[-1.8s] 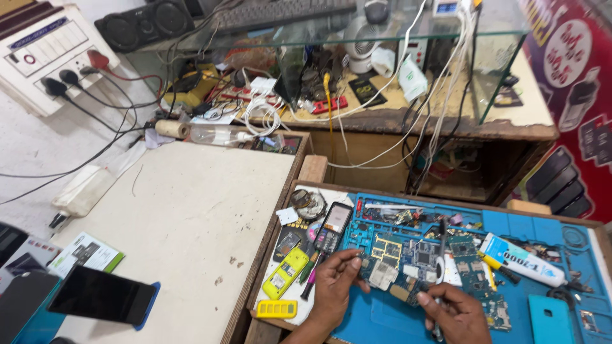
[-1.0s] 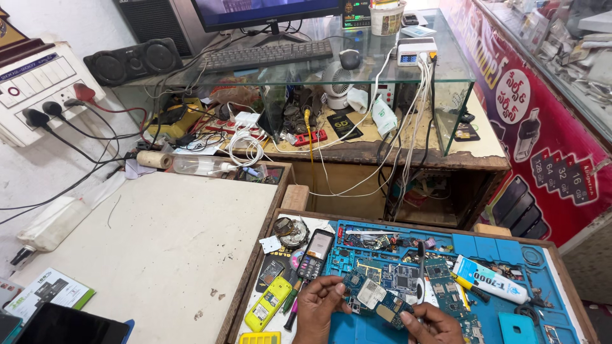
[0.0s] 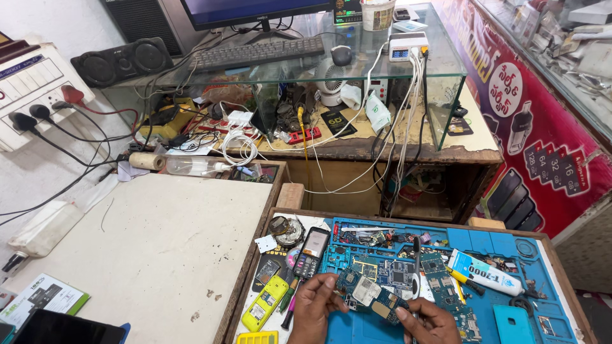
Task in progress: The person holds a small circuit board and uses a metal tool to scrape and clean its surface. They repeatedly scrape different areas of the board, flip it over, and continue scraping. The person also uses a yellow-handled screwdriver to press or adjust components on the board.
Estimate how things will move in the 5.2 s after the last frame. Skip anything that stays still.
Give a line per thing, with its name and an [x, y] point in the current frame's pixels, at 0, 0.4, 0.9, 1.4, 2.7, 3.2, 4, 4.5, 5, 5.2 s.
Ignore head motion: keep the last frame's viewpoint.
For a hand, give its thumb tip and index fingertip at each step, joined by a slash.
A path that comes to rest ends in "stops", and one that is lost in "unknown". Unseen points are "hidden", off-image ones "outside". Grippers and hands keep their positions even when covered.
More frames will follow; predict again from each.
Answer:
small circuit board with silver shield: [369, 293] [370, 291] [361, 298] [361, 300] [363, 298] [363, 299] [358, 305] [360, 307] [368, 297] [368, 295]
white and gray toothbrush: [416, 291] [415, 290] [402, 296] [398, 298] [400, 296] [400, 296] [391, 302] [391, 303] [398, 297] [399, 295]
left hand: [330, 281]/[338, 279] [331, 282]/[340, 286] [324, 280]/[334, 283] [326, 280]/[337, 281] [331, 280]/[344, 277] [332, 281]/[342, 286] [332, 282]/[341, 277] [333, 283]/[344, 277] [353, 299]/[361, 297] [357, 303]/[362, 301]
right hand: [400, 311]/[399, 312] [401, 311]/[400, 313] [389, 323]/[392, 320] [389, 322]/[387, 324] [391, 321]/[389, 323] [391, 322]/[388, 324] [382, 334]/[382, 334] [382, 337]/[381, 332] [388, 326]/[387, 322] [388, 325]/[388, 321]

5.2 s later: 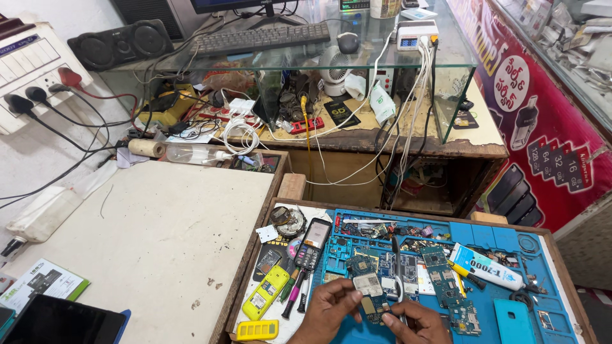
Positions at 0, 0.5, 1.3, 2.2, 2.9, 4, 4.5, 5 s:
small circuit board with silver shield: [369, 288] [374, 283] [375, 284] [374, 287] [372, 287] [370, 288] [363, 298] [361, 299]
white and gray toothbrush: [400, 289] [406, 286] [401, 287] [401, 289] [399, 289] [398, 290] [390, 294] [388, 297]
left hand: [358, 296]/[364, 294] [370, 317]/[373, 299] [370, 314]/[370, 304] [370, 316]/[368, 310] [371, 319]/[371, 310] [368, 307]/[369, 310] [343, 280]/[352, 282] [341, 277]/[350, 276]
right hand: [388, 318]/[387, 313] [393, 312]/[389, 308] [389, 316]/[389, 313] [390, 316]/[389, 313] [389, 317]/[388, 313] [387, 319]/[385, 316] [383, 328]/[382, 326] [381, 328]/[383, 330]

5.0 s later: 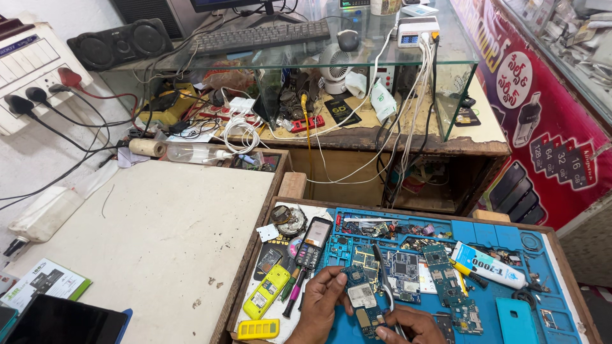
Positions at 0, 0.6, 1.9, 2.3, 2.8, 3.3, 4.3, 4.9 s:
small circuit board with silver shield: [362, 298] [367, 292] [364, 298] [363, 299] [364, 298] [371, 290] [352, 265] [340, 252]
white and gray toothbrush: [389, 296] [394, 292] [394, 294] [393, 294] [397, 293] [413, 286] [403, 289] [397, 289]
left hand: [342, 277]/[351, 275] [343, 277]/[345, 267] [341, 279]/[346, 282] [341, 278]/[345, 282] [342, 280]/[346, 278] [345, 283]/[344, 279] [330, 272]/[334, 264] [321, 264]/[327, 254]
right hand: [383, 327]/[384, 330] [385, 323]/[383, 321] [382, 327]/[384, 326] [381, 326]/[382, 320] [385, 322]/[385, 317] [404, 304]/[399, 308] [394, 318]/[389, 303] [484, 283]/[491, 274]

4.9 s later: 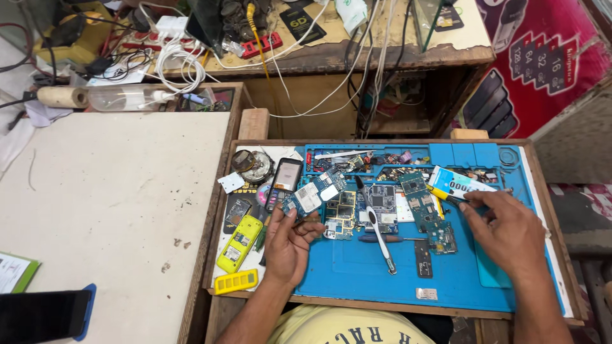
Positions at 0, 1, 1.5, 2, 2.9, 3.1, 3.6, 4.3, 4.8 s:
small circuit board with silver shield: [312, 196] [344, 218] [346, 236] [336, 221] [345, 219] [346, 217] [351, 223] [361, 230] [373, 241]
yellow and black screwdriver: [441, 194] [388, 231] [384, 241] [388, 248] [405, 246] [399, 250] [404, 250] [426, 238] [423, 234]
left hand: [291, 212]/[297, 200] [319, 225]/[327, 205] [320, 226]/[332, 225] [308, 217]/[317, 214] [317, 225]/[338, 222] [317, 224]/[336, 222] [335, 233]/[342, 226] [343, 239]/[348, 227] [352, 251]/[361, 237]
right hand: [463, 208]/[470, 197] [382, 252]/[387, 244] [386, 260]/[390, 251] [387, 268]/[389, 256] [389, 242]/[391, 223] [385, 247]/[384, 228] [388, 245]/[387, 229] [404, 233]/[411, 217] [397, 237]/[404, 217]

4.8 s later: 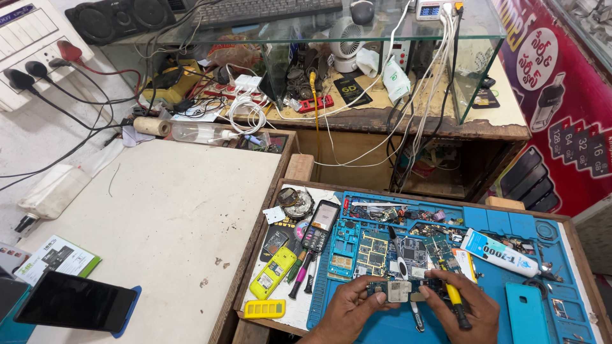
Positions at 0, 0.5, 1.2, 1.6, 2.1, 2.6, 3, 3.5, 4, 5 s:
small circuit board with silver shield: [402, 290] [403, 290] [398, 284] [374, 261] [371, 259] [368, 257] [367, 257] [367, 256] [367, 257] [361, 253]
yellow and black screwdriver: [453, 294] [452, 293] [455, 290] [435, 298] [435, 300] [432, 299] [433, 299] [430, 298] [432, 297] [435, 305]
left hand: [381, 296]/[390, 285] [381, 295]/[391, 286] [375, 287]/[385, 278] [354, 265]/[365, 265] [351, 262]/[363, 261] [348, 261]/[359, 260] [347, 260]/[358, 260] [348, 260]/[358, 262] [347, 260]/[357, 259] [342, 258]/[354, 257]
right hand: [427, 291]/[435, 273] [430, 288]/[434, 273] [430, 287]/[439, 262] [425, 296]/[425, 272] [425, 297]/[421, 277] [423, 302]/[421, 277] [426, 299]/[420, 276] [422, 298]/[417, 276] [423, 297]/[419, 274] [427, 303]/[422, 282]

